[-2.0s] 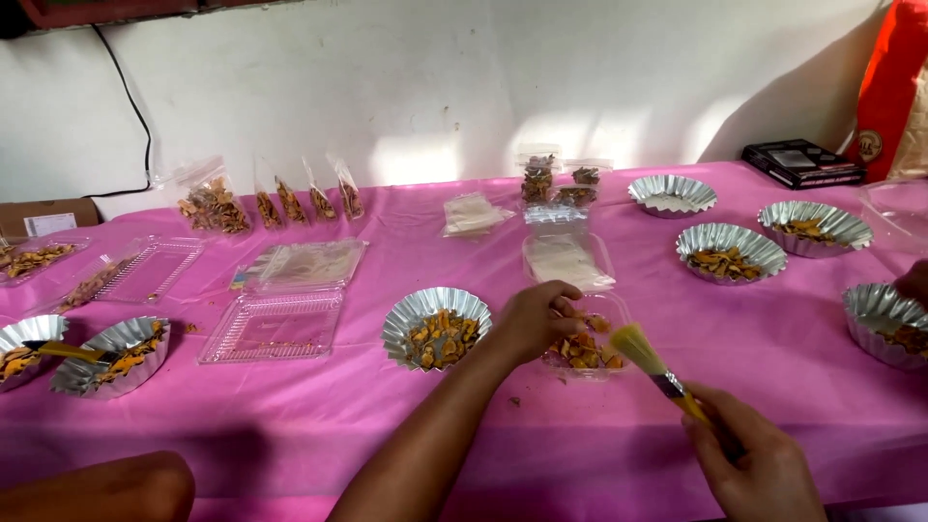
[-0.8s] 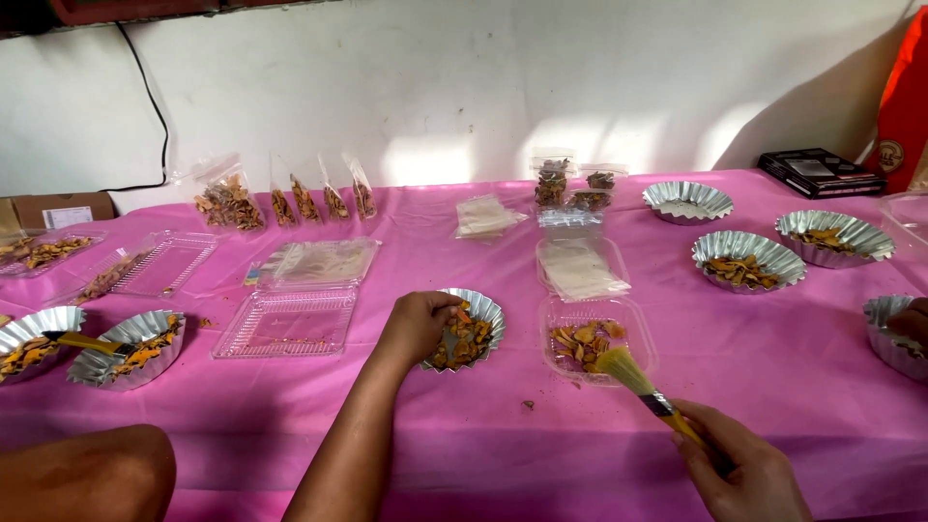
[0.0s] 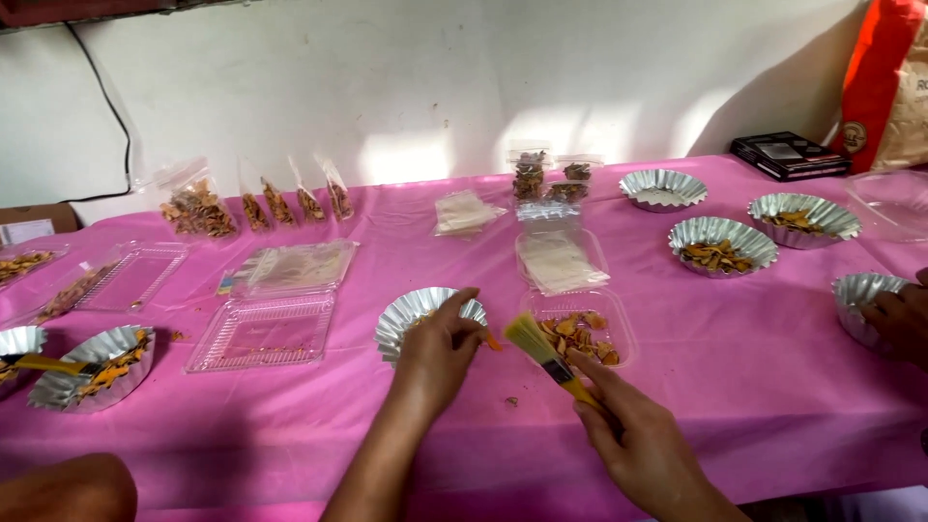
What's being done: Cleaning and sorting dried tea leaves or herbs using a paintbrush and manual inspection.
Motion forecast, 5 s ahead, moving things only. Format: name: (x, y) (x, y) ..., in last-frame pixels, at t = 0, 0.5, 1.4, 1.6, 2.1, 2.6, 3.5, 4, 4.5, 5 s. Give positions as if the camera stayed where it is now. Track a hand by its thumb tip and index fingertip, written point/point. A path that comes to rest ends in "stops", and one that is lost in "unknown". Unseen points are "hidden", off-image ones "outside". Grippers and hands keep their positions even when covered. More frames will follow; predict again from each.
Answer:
yellow-handled paintbrush: (558, 371) (562, 386) (588, 363) (593, 380) (594, 412) (682, 394) (680, 394) (654, 398) (519, 338) (523, 358)
dried orange herb piece: (493, 342) (508, 344) (561, 393) (552, 390) (531, 380) (567, 325) hidden hidden hidden hidden
dried brown herb piece: hidden hidden hidden hidden hidden hidden hidden (439, 309) (463, 314) (482, 321)
left hand: (474, 337)/(476, 289) (503, 349)/(492, 286) (555, 401)/(559, 386) (540, 392)/(546, 391) (524, 376)/(531, 376) (556, 309)/(558, 324) (449, 318)/(442, 333) (439, 306)/(441, 308) (458, 311)/(462, 313) (481, 320)/(491, 324)
right hand: (581, 408)/(572, 356) (594, 422)/(566, 379) (568, 400)/(572, 386) (589, 407)/(580, 388) (613, 437)/(604, 399) (695, 420)/(690, 392) (691, 421)/(685, 400) (665, 426)/(660, 399) (540, 372)/(521, 321) (565, 390)/(525, 343)

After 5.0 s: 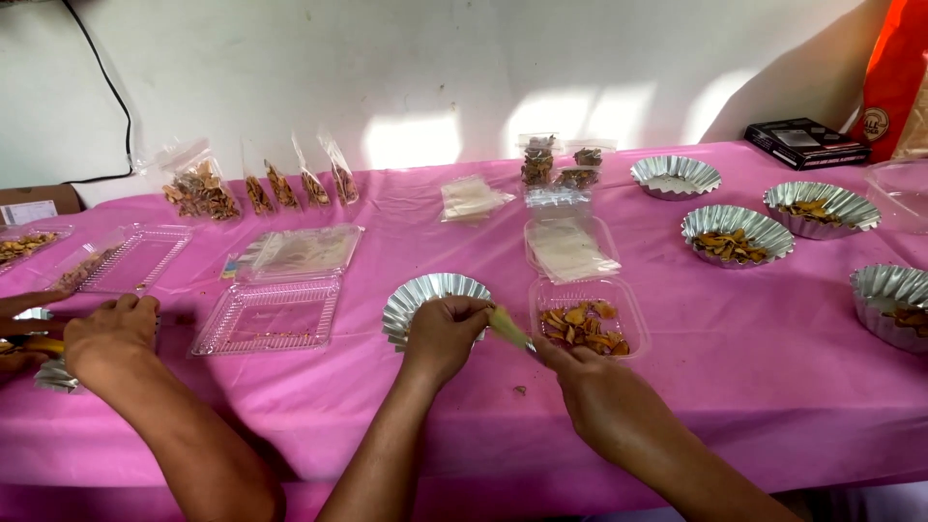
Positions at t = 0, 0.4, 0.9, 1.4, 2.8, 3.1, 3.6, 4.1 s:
yellow-handled paintbrush: (532, 348) (540, 345) (580, 331) (557, 330) (571, 353) (574, 383) (576, 393) (652, 389)
dried brown herb piece: (492, 310) (497, 315) (526, 344) (548, 359) (521, 361) (519, 366) (514, 377) (588, 305)
left hand: (491, 309)/(501, 313) (498, 316)/(507, 314) (516, 342)/(524, 334) (543, 366)/(551, 343) (522, 374)/(526, 355) (512, 374)/(516, 358) (505, 372)/(511, 357) (581, 306)/(581, 306)
right hand: (575, 381)/(534, 333) (573, 378)/(544, 334) (579, 361)/(575, 341) (551, 363)/(554, 356) (576, 389)/(565, 351) (595, 410)/(582, 362) (594, 423)/(583, 374) (668, 425)/(658, 373)

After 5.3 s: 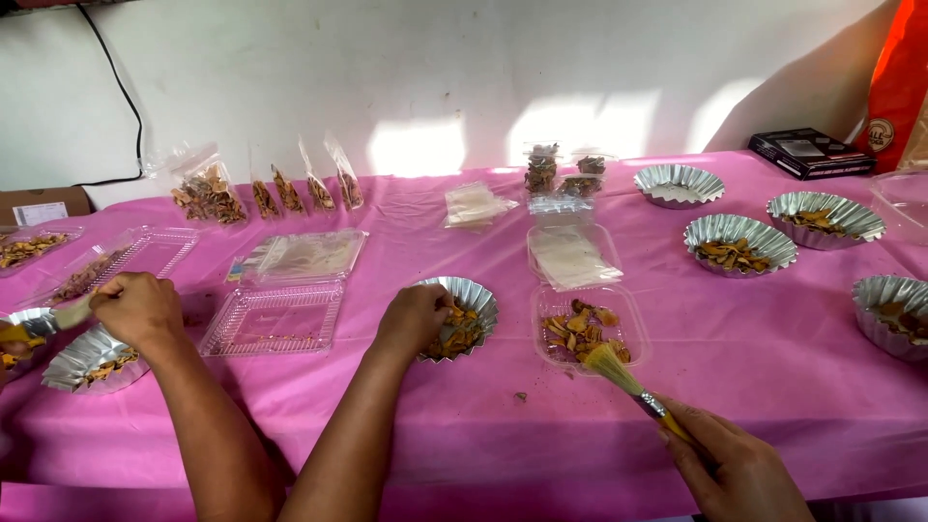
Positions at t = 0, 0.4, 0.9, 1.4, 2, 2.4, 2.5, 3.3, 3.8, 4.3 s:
yellow-handled paintbrush: (651, 405) (557, 365) (570, 370) (588, 372) (578, 354) (602, 341) (590, 346) (594, 412) (683, 403) (656, 403)
dried orange herb slice: (454, 309) (505, 333) (517, 339) (517, 340) (564, 398) (564, 384) (560, 387) (529, 367) (581, 314) hidden
left hand: (440, 312)/(449, 314) (499, 333)/(499, 347) (507, 341)/(510, 349) (512, 344)/(517, 344) (557, 392)/(568, 385) (554, 392)/(559, 378) (554, 391)/(559, 384) (520, 365)/(526, 363) (567, 302)/(572, 308) (433, 323)/(446, 320)
right hand: (667, 439)/(656, 399) (580, 407)/(558, 348) (602, 420)/(577, 360) (598, 408)/(590, 354) (572, 392)/(569, 391) (574, 381)/(580, 371) (569, 386)/(573, 375) (612, 441)/(603, 410) (698, 434)/(695, 399) (670, 437)/(666, 404)

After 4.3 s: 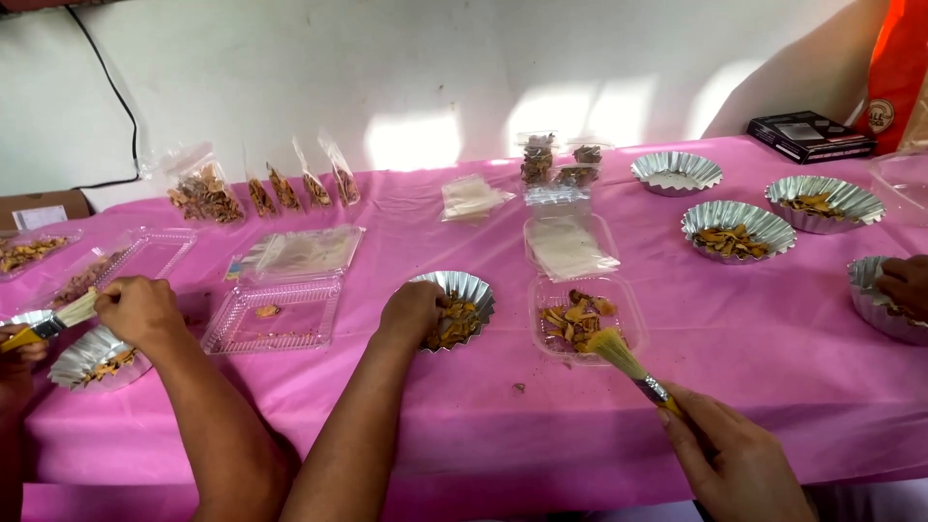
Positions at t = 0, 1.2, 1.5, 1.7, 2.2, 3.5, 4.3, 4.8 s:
yellow-handled paintbrush: (654, 390) (592, 368) (574, 355) (582, 354) (594, 368) (704, 391) (671, 400) (579, 399)
thin dried yellow herb piece: hidden (527, 367) (559, 402) (560, 397) (555, 385) hidden hidden hidden
left hand: (432, 316)/(445, 312) (519, 373)/(521, 378) (550, 403)/(557, 405) (553, 396)/(562, 393) (546, 385)/(553, 383) (532, 297)/(543, 300) (438, 312)/(445, 307) (473, 320)/(487, 317)
right hand: (668, 423)/(664, 390) (601, 396)/(588, 381) (571, 383)/(568, 396) (567, 392)/(571, 394) (584, 395)/(577, 391) (714, 421)/(708, 389) (683, 429)/(674, 396) (600, 438)/(588, 376)

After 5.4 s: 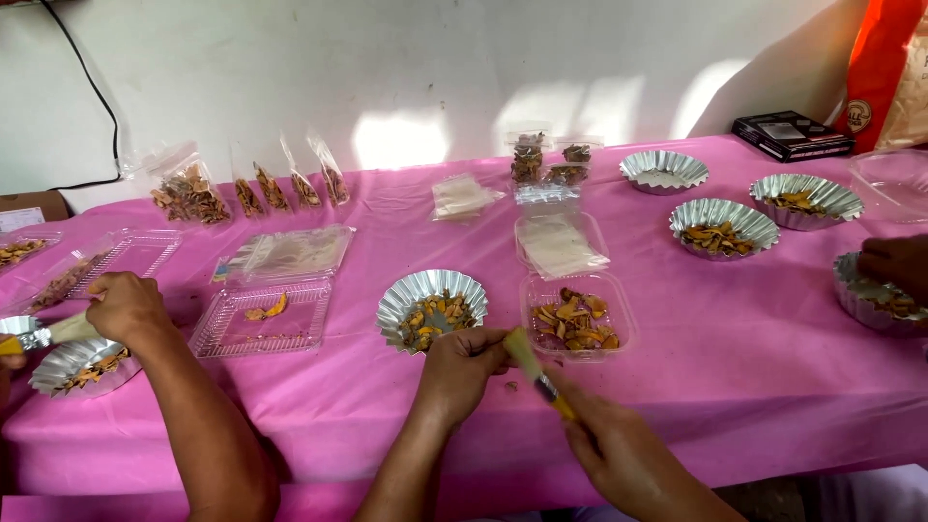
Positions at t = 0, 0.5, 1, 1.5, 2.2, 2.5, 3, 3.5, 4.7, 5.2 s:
yellow-handled paintbrush: (545, 387) (556, 409) (571, 410) (570, 411) (588, 348) (596, 338) (590, 421) (590, 454) (591, 445) (580, 439)
dried yellow-brown herb slice: (509, 342) (520, 351) (524, 346) (523, 352) (582, 409) (574, 392) (537, 359) (549, 351) hidden hidden
left hand: (507, 341)/(521, 332) (513, 351)/(530, 346) (513, 357)/(527, 348) (514, 363)/(527, 348) (562, 396)/(570, 378) (575, 398)/(578, 392) (528, 371)/(536, 363) (545, 353)/(549, 347) (442, 306)/(443, 303) (422, 294)/(434, 293)
right hand: (571, 424)/(555, 364) (581, 440)/(550, 386) (599, 440)/(574, 378) (598, 441)/(567, 388) (586, 388)/(582, 346) (588, 379)/(602, 329) (614, 454)/(592, 398) (603, 479)/(565, 424) (608, 469)/(578, 416) (597, 468)/(571, 414)

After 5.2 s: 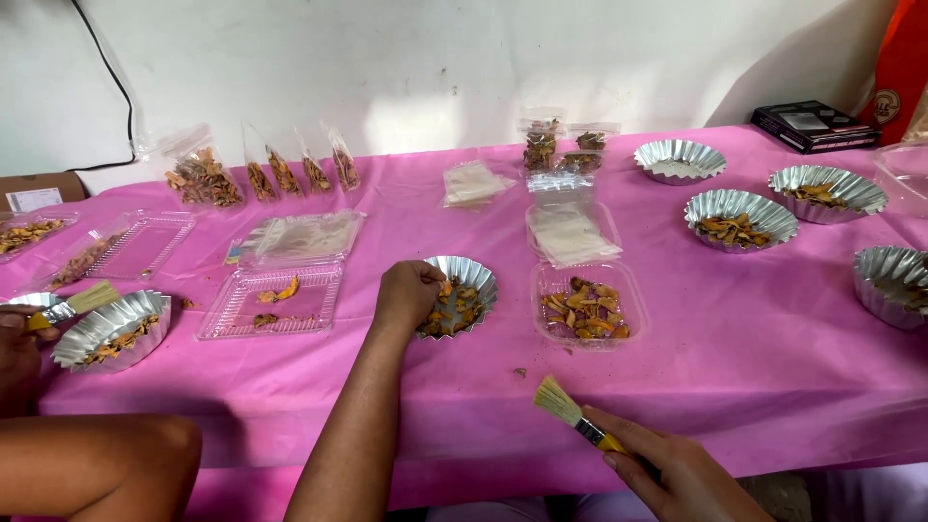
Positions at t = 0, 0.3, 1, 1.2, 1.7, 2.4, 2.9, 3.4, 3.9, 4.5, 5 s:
yellow-handled paintbrush: (590, 431) (596, 421) (582, 392) (583, 374) (602, 344) (614, 339) (624, 365) (600, 411) (612, 429) (595, 438) (596, 430)
small dried orange herb piece: (444, 289) (441, 284) (518, 327) (532, 335) (589, 378) (587, 379) (563, 366) (546, 360) (573, 292) hidden hidden
left hand: (433, 284)/(445, 283) (430, 281)/(442, 280) (511, 326)/(519, 293) (526, 332)/(530, 292) (577, 371)/(587, 328) (577, 383)/(582, 381) (552, 368)/(560, 370) (536, 363)/(545, 365) (557, 290)/(572, 283) (455, 294)/(460, 297) (458, 284)/(460, 288)
right hand: (607, 460)/(582, 406) (612, 449)/(588, 394) (598, 415)/(575, 368) (601, 408)/(579, 360) (607, 374)/(597, 361) (601, 380)/(610, 348) (621, 403)/(620, 363) (617, 443)/(607, 413) (626, 456)/(605, 417) (609, 462)/(589, 426) (609, 458)/(590, 421)

